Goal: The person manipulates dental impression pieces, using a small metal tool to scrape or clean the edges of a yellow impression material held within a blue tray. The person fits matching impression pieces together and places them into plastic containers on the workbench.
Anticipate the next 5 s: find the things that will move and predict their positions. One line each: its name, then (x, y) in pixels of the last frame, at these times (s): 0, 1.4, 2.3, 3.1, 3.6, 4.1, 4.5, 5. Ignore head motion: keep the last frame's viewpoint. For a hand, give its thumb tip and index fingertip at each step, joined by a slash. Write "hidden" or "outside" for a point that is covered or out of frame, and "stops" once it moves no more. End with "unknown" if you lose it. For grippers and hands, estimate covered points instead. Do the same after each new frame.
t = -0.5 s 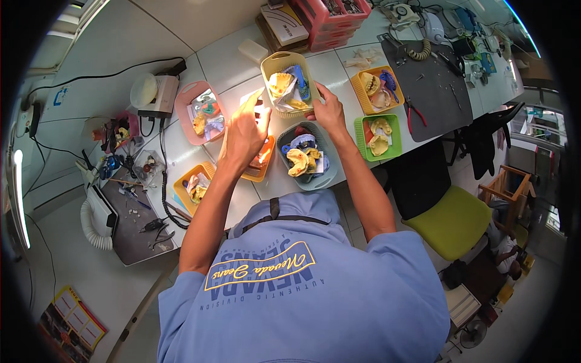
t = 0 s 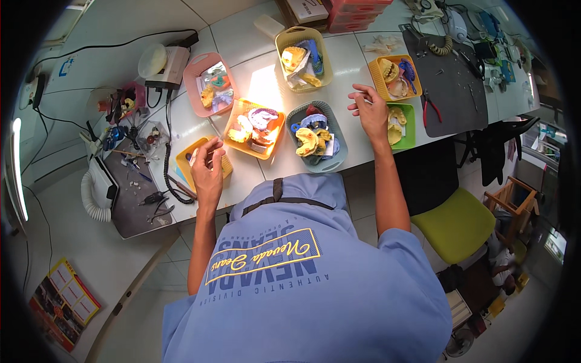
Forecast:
yellow-orange plastic basket: (198, 163) (198, 163) (198, 163) (198, 163) (198, 163) (210, 170) (215, 171) (217, 172)
pale dental impression in blue tray: hidden (193, 165) (193, 165) (193, 165) (193, 165) (193, 165) (201, 170) (206, 169)
yellow dental model: (306, 142) (324, 143) stops
left hand: (219, 148)/(217, 137) (245, 172)/(245, 164) (190, 184)/(184, 178) (214, 184)/(206, 177) (210, 185)/(199, 178) (209, 171)/(204, 163) (213, 171)/(208, 165) (212, 165)/(206, 159)
right hand: (355, 91)/(353, 84) (335, 138)/(338, 132) (326, 130)/(325, 125) (268, 151)/(270, 147) (260, 162)/(260, 158) (273, 157)/(271, 152) unknown

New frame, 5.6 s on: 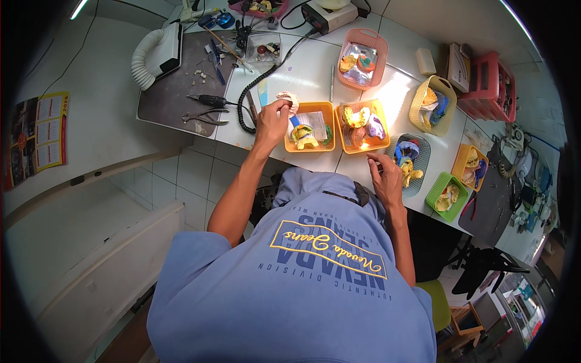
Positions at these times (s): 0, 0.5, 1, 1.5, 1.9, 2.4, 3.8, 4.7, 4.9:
pale dental impression in blue tray: (289, 103) (288, 101) (289, 101) (304, 115) (311, 121) (307, 120) stops
black office chair with armrests: hidden hidden hidden hidden hidden hidden (275, 239) (265, 219) (246, 208)
left hand: (285, 103)/(289, 101) (285, 104)/(292, 101) (288, 105)/(293, 103) (300, 113)/(297, 114) (309, 116)/(306, 115) (293, 120)/(292, 113) (249, 227)/(231, 222) (230, 223)/(219, 214) (211, 201)/(202, 192)
right hand: (372, 158)/(371, 153) (372, 157)/(372, 152) (381, 154)/(380, 154) (375, 157)/(376, 156) (376, 159)/(378, 157) (429, 179)/(428, 178) (376, 217)/(378, 218) (329, 208)/(334, 208) (311, 202)/(310, 205)

